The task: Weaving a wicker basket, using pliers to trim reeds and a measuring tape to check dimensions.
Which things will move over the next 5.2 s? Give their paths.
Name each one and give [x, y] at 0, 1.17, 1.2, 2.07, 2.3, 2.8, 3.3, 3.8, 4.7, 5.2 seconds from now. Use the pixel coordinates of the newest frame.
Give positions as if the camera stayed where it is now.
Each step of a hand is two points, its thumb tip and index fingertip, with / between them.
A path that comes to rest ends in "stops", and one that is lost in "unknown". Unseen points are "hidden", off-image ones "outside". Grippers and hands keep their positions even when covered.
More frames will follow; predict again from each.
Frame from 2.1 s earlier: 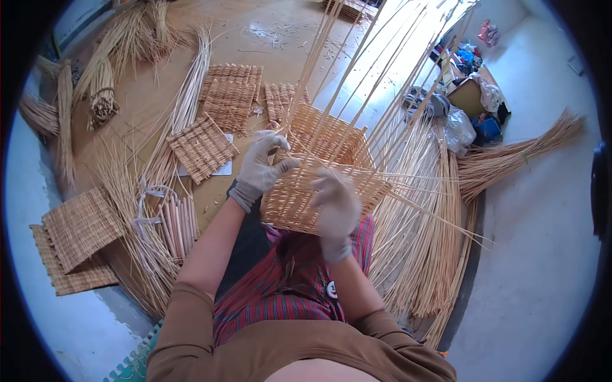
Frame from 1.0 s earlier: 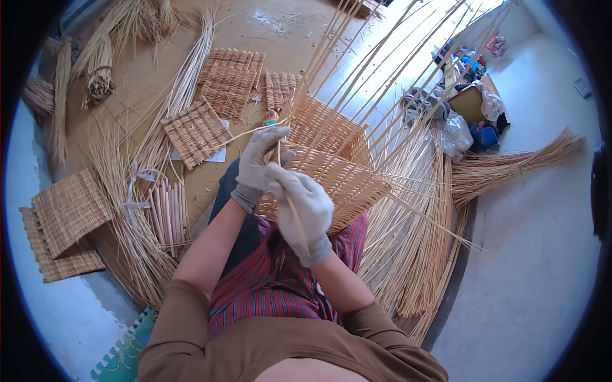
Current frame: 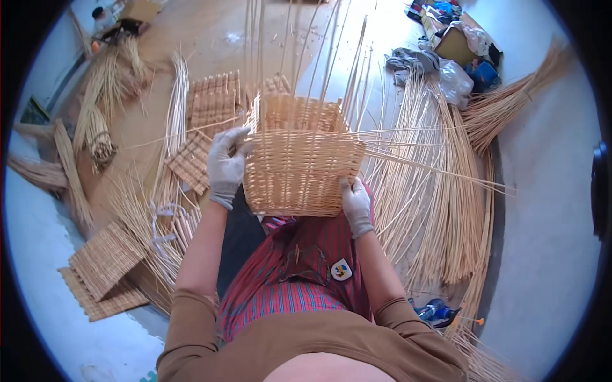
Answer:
blue and white tape measure: [341, 270] hidden hidden [311, 252] [302, 238] [310, 213] [325, 229] [317, 244] [295, 253] [288, 248]
red and white handled cutting pliers: hidden hidden hidden hidden [364, 240] [367, 249] [392, 243] [435, 230] [402, 218] [402, 220]
left hand: [252, 143]/[249, 127] [247, 156]/[236, 133] [257, 170]/[250, 151] [311, 250]/[306, 251] [297, 213]/[303, 218] [305, 183]/[313, 189] [321, 203]/[329, 207] [317, 218]/[322, 219] [292, 225]/[299, 231] [282, 221]/[290, 224]
right hand: [345, 177]/[347, 175] [323, 264]/[320, 247] [326, 270]/[325, 254] [375, 230]/[377, 222] [347, 240]/[347, 240] [338, 240]/[340, 240] [367, 245]/[371, 247] [413, 237]/[421, 218] [389, 220]/[384, 214] [390, 221]/[384, 216]

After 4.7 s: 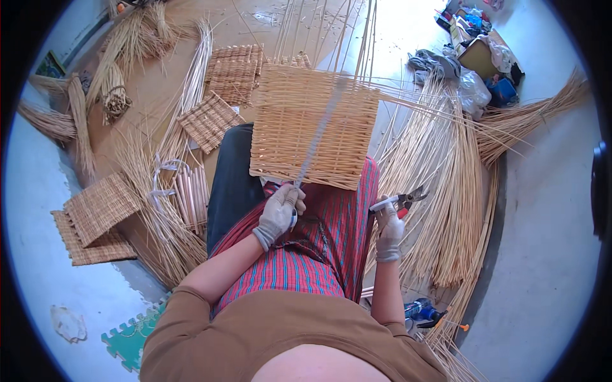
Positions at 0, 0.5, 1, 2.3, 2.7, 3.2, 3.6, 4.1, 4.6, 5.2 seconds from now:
woven wicker basket: [314, 126] [314, 126] [314, 126] [302, 136] [303, 139] [304, 143] stops
red and white handled cutting pliers: [404, 202] [403, 203] [380, 175] [303, 161] [306, 169] [329, 140] [326, 141] [306, 155] [329, 153] [331, 137]
left hand: [294, 189]/[300, 196] [285, 185]/[292, 190] [289, 186]/[293, 191] [284, 162]/[276, 132] [285, 159]/[277, 131] [285, 160]/[276, 132] [285, 158]/[277, 133] [286, 158]/[277, 132] [283, 159]/[278, 133] [283, 155]/[277, 139]
right hand: [390, 202]/[386, 196] [391, 202]/[386, 198] [353, 185]/[363, 170] [310, 184]/[321, 148] [321, 185]/[324, 159] [343, 154]/[342, 129] [341, 154]/[338, 130] [311, 178]/[319, 144] [325, 166]/[338, 139] [346, 150]/[344, 124]

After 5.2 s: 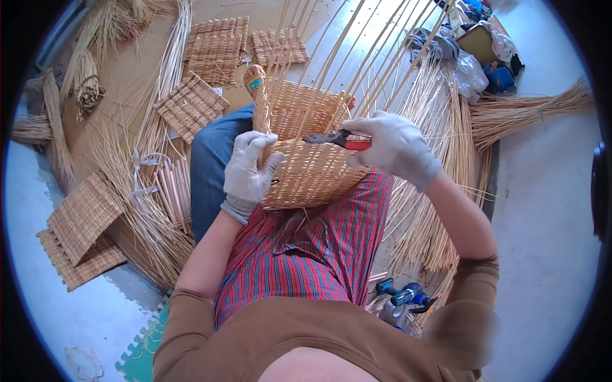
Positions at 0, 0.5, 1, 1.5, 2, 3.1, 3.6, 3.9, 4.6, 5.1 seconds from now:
woven wicker basket: [304, 146] [306, 148] [307, 146] [305, 148] [308, 149] [307, 141] [310, 127] [306, 133] stops
blue and white tape measure: hidden hidden hidden hidden hidden hidden hidden hidden [304, 197] [301, 213]
red and white handled cutting pliers: [338, 139] [359, 139] [348, 140] [340, 150] [360, 147] [390, 176] [376, 185] [332, 204] [330, 210] [412, 204]
left hand: [280, 157]/[273, 138] [275, 148]/[272, 140] [274, 147]/[272, 139] [274, 148]/[270, 141] [272, 149]/[269, 142] [323, 113]/[332, 97] [317, 89]/[332, 69] [348, 217]/[339, 177] [298, 162]/[308, 171] [297, 187]/[302, 186]
right hand: [355, 156]/[353, 123] [378, 158]/[374, 131] [366, 160]/[360, 127] [355, 168]/[352, 145] [380, 165]/[372, 140] [380, 192]/[378, 190] [353, 194]/[348, 185] [313, 234]/[314, 229] [319, 221]/[332, 213] [388, 203]/[390, 200]

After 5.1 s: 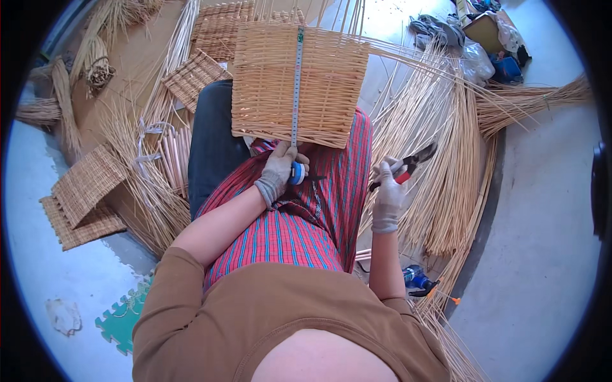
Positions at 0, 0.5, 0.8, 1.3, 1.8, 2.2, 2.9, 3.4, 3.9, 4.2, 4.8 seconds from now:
blue and white tape measure: [296, 173] [299, 171] [301, 171] [312, 172] [314, 172] [295, 188] hidden hidden hidden hidden hidden
red and white handled cutting pliers: [408, 165] [370, 159] [372, 161] [373, 158] [376, 157] [399, 56] [363, 32] [391, 38] [405, 101] [375, 183] [375, 202]
left hand: [293, 147]/[299, 147] [294, 144]/[299, 146] [296, 143]/[304, 146] [313, 145]/[317, 150] [315, 145]/[319, 150] [302, 160]/[308, 166] [320, 49]/[322, 37] [347, 53]/[342, 52] [337, 59]/[341, 56] [335, 83]/[346, 70] [352, 110]/[346, 98]
right hand: [384, 163]/[386, 160] [349, 165]/[349, 162] [351, 166]/[349, 163] [354, 164]/[351, 161] [356, 162]/[353, 160] [397, 84]/[417, 56] [384, 41]/[381, 34] [418, 49]/[404, 37] [406, 115]/[402, 97] [364, 184]/[371, 186] [352, 119]/[341, 107]

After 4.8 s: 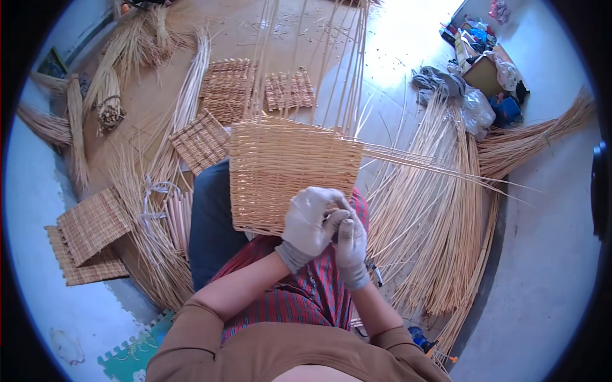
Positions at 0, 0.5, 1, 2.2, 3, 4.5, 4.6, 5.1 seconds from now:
woven wicker basket: [292, 175] [292, 175] [292, 175] [302, 154] [287, 167] [301, 172] [302, 170] [301, 166]
blue and white tape measure: hidden [405, 141] [407, 151] [327, 296] stops
left hand: [347, 212]/[341, 198] [223, 111]/[225, 120] [230, 117]/[224, 124] [217, 93]/[210, 82] [235, 145]/[223, 120] [242, 172]/[242, 164] [259, 179]/[261, 161] [270, 183]/[283, 151]
right hand: [347, 220]/[338, 199] [396, 138]/[405, 136] [392, 148]/[401, 150] [382, 145]/[388, 138] [330, 156]/[354, 142] [329, 154]/[333, 149] [327, 159]/[328, 157] [355, 151]/[363, 152]

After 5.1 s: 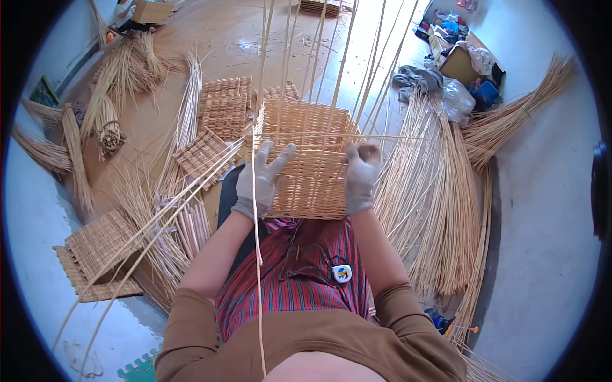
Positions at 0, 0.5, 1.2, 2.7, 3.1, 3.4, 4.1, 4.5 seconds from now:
woven wicker basket: [306, 160] [306, 162] [318, 160] [363, 132] [347, 137] [337, 139] [295, 161] [295, 161]
left hand: [282, 177]/[292, 146] [282, 167]/[293, 145] [313, 173]/[327, 141] [353, 158]/[358, 148] [351, 160]/[355, 150] [352, 162]/[355, 150] [241, 162]/[235, 159] [237, 171]/[239, 168]
right hand: [350, 140]/[357, 141] [365, 126]/[382, 105] [361, 146]/[369, 120] [354, 126]/[355, 107] [366, 110]/[363, 100] [358, 138]/[358, 125] [272, 208]/[264, 198] [238, 205]/[231, 188]

